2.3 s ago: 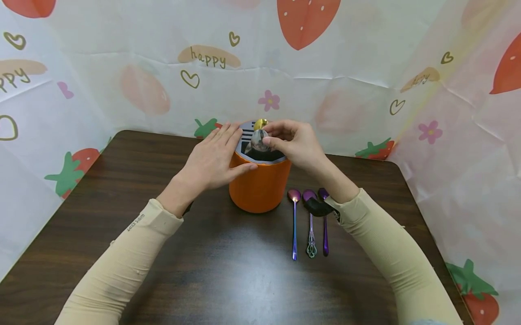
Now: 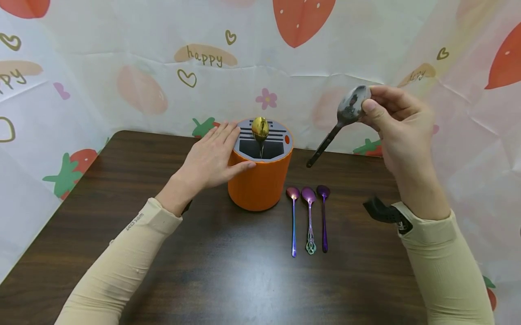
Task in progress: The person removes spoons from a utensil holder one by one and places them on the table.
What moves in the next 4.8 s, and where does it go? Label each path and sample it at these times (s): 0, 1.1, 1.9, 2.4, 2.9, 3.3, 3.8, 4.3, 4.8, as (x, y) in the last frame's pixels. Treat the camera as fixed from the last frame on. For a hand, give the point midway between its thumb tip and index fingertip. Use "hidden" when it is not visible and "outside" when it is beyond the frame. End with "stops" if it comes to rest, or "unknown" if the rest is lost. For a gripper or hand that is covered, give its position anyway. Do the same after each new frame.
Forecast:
silver spoon with black marbled handle: (338, 127) (357, 197) (349, 214) (343, 219) stops
right hand: (354, 102) (357, 167) (346, 178) (337, 185) (332, 186) (333, 186) (335, 185) (337, 169) (317, 147)

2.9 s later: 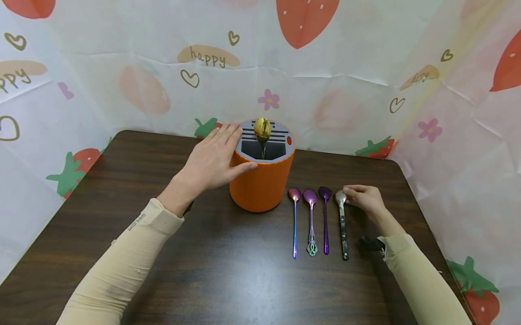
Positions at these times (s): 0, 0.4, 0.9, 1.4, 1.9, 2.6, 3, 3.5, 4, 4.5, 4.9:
small spoon with pink handle: hidden hidden hidden hidden hidden hidden hidden (261, 153) (262, 150) (266, 143) (273, 136)
right hand: (334, 187) (335, 187) (337, 187) (339, 171) (319, 148) (269, 147) (262, 149) (261, 152) (263, 148) (273, 134) (288, 121)

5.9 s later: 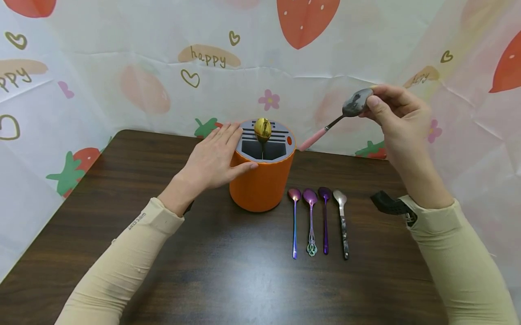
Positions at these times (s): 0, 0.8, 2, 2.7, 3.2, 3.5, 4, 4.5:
small spoon with pink handle: (335, 122) (358, 170) (373, 222) (362, 223) (360, 225) (363, 226) (360, 236) (360, 236)
right hand: (356, 101) (369, 145) (357, 184) (350, 192) (349, 192) (349, 192) (352, 191) (356, 172)

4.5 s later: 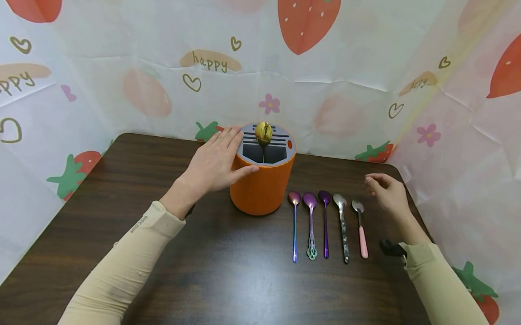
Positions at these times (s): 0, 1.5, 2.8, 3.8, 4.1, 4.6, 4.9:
long gold spoon: (264, 137) (264, 137) (267, 136) (282, 126) (291, 117) (315, 99) (338, 97)
right hand: (355, 176) (277, 130) (268, 127) (293, 102) (306, 92) (336, 74) (360, 70)

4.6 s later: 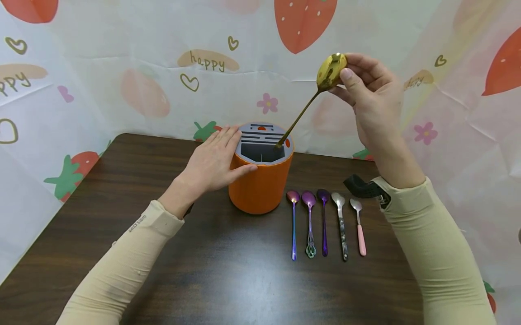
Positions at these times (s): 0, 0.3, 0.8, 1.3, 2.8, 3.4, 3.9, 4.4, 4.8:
long gold spoon: (313, 98) (335, 95) (368, 117) (383, 158) (379, 223) (374, 227) stops
right hand: (332, 72) (356, 68) (387, 90) (394, 129) (372, 188) (363, 193) (358, 195) (362, 194) (363, 194)

